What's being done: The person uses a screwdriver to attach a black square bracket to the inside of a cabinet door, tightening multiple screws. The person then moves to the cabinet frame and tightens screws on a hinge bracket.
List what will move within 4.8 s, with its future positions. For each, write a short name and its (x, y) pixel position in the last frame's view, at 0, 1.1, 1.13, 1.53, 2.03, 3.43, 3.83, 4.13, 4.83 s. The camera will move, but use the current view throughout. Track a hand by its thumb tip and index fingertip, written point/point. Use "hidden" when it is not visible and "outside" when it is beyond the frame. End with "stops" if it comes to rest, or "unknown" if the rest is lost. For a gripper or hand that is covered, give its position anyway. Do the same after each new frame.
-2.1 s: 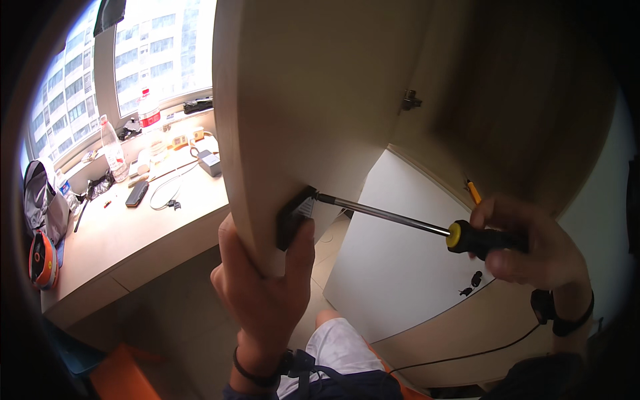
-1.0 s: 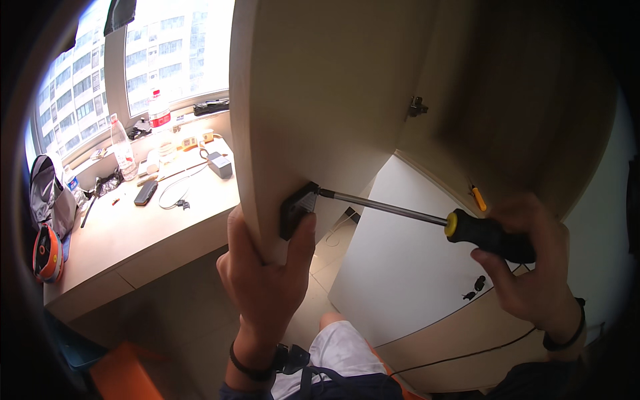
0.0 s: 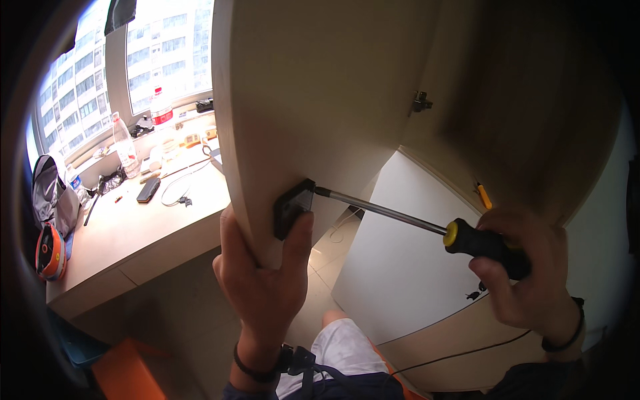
black and yellow screwdriver: (453, 235) (457, 239) (455, 239) (458, 247) (462, 247) (429, 229) (423, 234) (431, 227) (433, 232)
wooden cabinet door: (318, 98) (335, 88) (334, 88) (335, 87) (331, 92) (307, 88) (308, 87) (309, 88) (307, 93)
black square bracket: (293, 207) (306, 213) (305, 213) (304, 211) (309, 215) (278, 189) stops
left hand: (308, 217)/(260, 195) (317, 227)/(271, 196) (316, 225)/(270, 195) (315, 224)/(272, 198) (321, 228)/(274, 204) (288, 208)/(249, 184) stops
right hand: (466, 261)/(489, 231) (485, 250)/(476, 255) (482, 258)/(476, 251) (475, 274)/(495, 240) (485, 299)/(493, 246) (454, 267)/(465, 235) (455, 282)/(456, 244) (461, 261)/(474, 226) (474, 265)/(495, 226)

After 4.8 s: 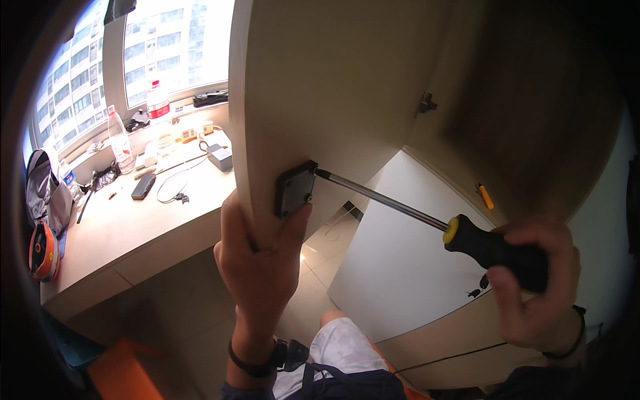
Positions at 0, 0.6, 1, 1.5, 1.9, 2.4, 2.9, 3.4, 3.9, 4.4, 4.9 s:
black and yellow screwdriver: (454, 232) (443, 238) (435, 250) (452, 233) (465, 247) (457, 249) (461, 252) (462, 246) (452, 260) (456, 255) (509, 224)
wooden cabinet door: (328, 88) (339, 78) (338, 58) (339, 65) (349, 67) (350, 68) (351, 68) (352, 71) (349, 73) (344, 81) (372, 94)
black square bracket: (295, 188) (290, 182) (290, 191) (301, 196) (317, 206) (318, 207) (318, 206) (324, 210) (321, 210) (323, 210) (353, 213)
left hand: (305, 208)/(260, 184) (297, 196)/(220, 136) (311, 205)/(269, 142) (315, 220)/(283, 154) (328, 229)/(291, 160) (326, 227)/(292, 164) (327, 227)/(289, 161) (341, 233)/(295, 165) (337, 233)/(289, 167) (332, 233)/(293, 171) (350, 242)/(320, 165)
right hand: (491, 263)/(513, 227) (490, 314)/(519, 233) (475, 285)/(481, 297) (501, 253)/(489, 237) (500, 281)/(508, 241) (486, 292)/(505, 260) (485, 278)/(499, 265) (489, 281)/(498, 264) (477, 293)/(484, 272) (471, 294)/(478, 264) (503, 253)/(496, 250)

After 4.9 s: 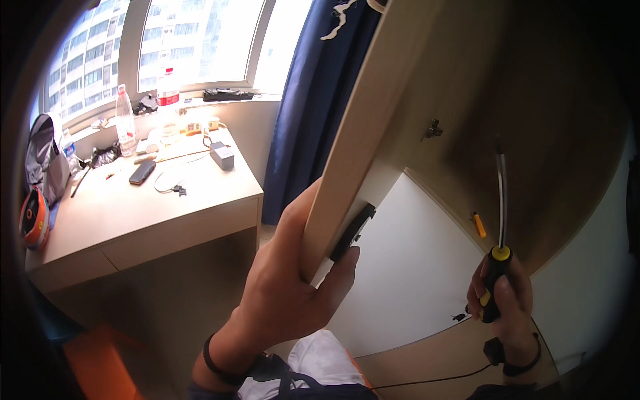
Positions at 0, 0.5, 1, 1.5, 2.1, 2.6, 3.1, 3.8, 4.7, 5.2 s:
black and yellow screwdriver: (501, 254) (490, 236) (480, 248) (466, 205) (480, 208) (478, 202) (482, 205) (450, 259) (343, 348) (357, 339)
wooden cabinet door: (385, 115) (437, 120) (462, 127) (397, 114) (362, 94) (355, 102) (341, 103) (329, 113) stops
black square bracket: (353, 231) (367, 252) (363, 250) (360, 248) (299, 221) (293, 225) (274, 214) (294, 218) stops
left hand: (346, 258)/(327, 179) (347, 269)/(343, 200) (368, 280)/(364, 221) (352, 278)/(324, 228) (305, 250)/(266, 204) (302, 256)/(259, 203) (280, 243)/(242, 196) (341, 327)/(300, 305) (309, 352)/(307, 348) (329, 344)/(327, 334)
right hand: (492, 281)/(485, 277) (425, 252)/(438, 234) (404, 244)/(411, 235) (428, 210)/(415, 214) (474, 223)/(483, 222) (471, 219)/(480, 220) (471, 224)/(480, 219) (418, 302)/(438, 283) (340, 367)/(341, 353) (347, 358)/(350, 342)

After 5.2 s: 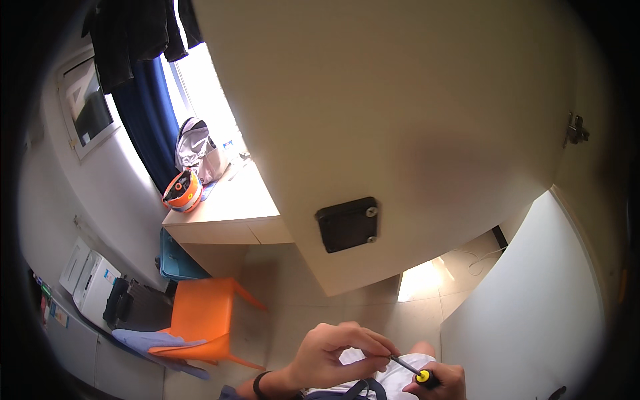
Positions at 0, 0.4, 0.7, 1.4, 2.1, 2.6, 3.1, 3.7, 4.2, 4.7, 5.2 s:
black and yellow screwdriver: (424, 377) (417, 374) (435, 374) (452, 383) (490, 353) (494, 345) (503, 309) (463, 291) (488, 332) (533, 394) (541, 387)
wooden cabinet door: (390, 115) (390, 115) (390, 115) (390, 115) (390, 115) (390, 115) (390, 115) (413, 81) (418, 81) (459, 76) (481, 65)
black square bracket: (347, 224) (347, 224) (347, 224) (347, 224) (347, 224) (347, 224) (347, 224) (361, 188) (384, 211) (422, 265) (429, 252)
small metal screw: hidden hidden hidden hidden (353, 226) (351, 225) (344, 219) (335, 188) (353, 215) (407, 276) (416, 273)
left hand: (377, 365)/(380, 355) (364, 360)/(367, 349) (371, 359)/(375, 351) (402, 331)/(432, 328) (349, 241)/(379, 236) (342, 239)/(379, 234) (341, 238)/(394, 230) (349, 215)/(336, 152) (364, 229)/(345, 188) (407, 302)/(369, 235) (414, 301)/(379, 238)
right hand: (398, 389)/(417, 377) (392, 383)/(416, 371) (409, 380)/(438, 371) outside/(483, 350) outside/(542, 389) outside/(550, 381) (537, 384)/(567, 328) (480, 398)/(550, 339) outside/(557, 386) unknown

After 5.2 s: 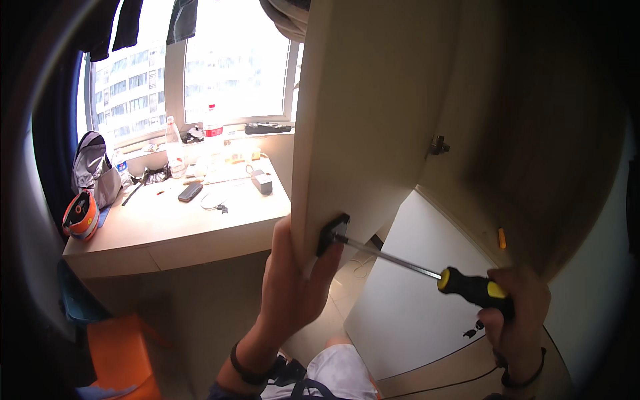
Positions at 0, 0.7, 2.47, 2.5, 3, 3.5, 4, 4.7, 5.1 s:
black and yellow screwdriver: (447, 280) (465, 259) (482, 263) (478, 265) (494, 269) (496, 278) (495, 268) (494, 282) (484, 276)
wooden cabinet door: (370, 120) (391, 186) (451, 154) (450, 155) (463, 157) (457, 156) (454, 163) stops
black square bracket: (333, 233) (351, 223) (377, 229) (376, 230) (391, 236) (384, 233) stops
left hand: (339, 250)/(311, 213) (356, 245)/(335, 214) (389, 251)/(368, 221) (388, 252)/(368, 222) (403, 258)/(382, 230) stops
right hand: (461, 313)/(496, 274) (478, 284)/(500, 263) (492, 285)/(511, 263) (490, 288)/(506, 265) (509, 287)/(524, 271) (510, 293)/(525, 279) (504, 287)/(524, 268) (504, 298)/(522, 279) (497, 293)/(511, 279)

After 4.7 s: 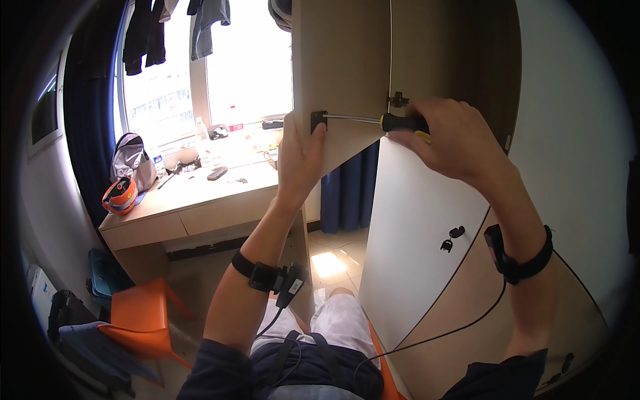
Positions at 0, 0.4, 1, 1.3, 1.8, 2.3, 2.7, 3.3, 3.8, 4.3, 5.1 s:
black and yellow screwdriver: (385, 122) (385, 127) (388, 126) (386, 128) (390, 126) (388, 131) (381, 123) (379, 120) (384, 128) (384, 131) (422, 134)
wooden cabinet door: (342, 70) (340, 69) (341, 76) (341, 77) (342, 78) (340, 81) (341, 83) (341, 86) (337, 84) (339, 85) (347, 88)
left hand: (321, 125)/(310, 116) (321, 125)/(310, 116) (322, 125)/(311, 115) (321, 125)/(309, 114) (323, 124)/(311, 114) (322, 123)/(308, 112) (323, 123)/(310, 114) (321, 124)/(308, 112) (321, 124)/(306, 111) (323, 124)/(307, 111) (335, 120)/(331, 110)
right hand: (401, 133)/(423, 126) (406, 142)/(421, 134) (400, 135)/(415, 127) (401, 140)/(418, 138) (401, 134)/(416, 131) (397, 131)/(410, 141) (398, 131)/(408, 126) (392, 127)/(403, 114) (392, 135)/(407, 130) (394, 128)/(411, 139) (427, 129)/(439, 142)

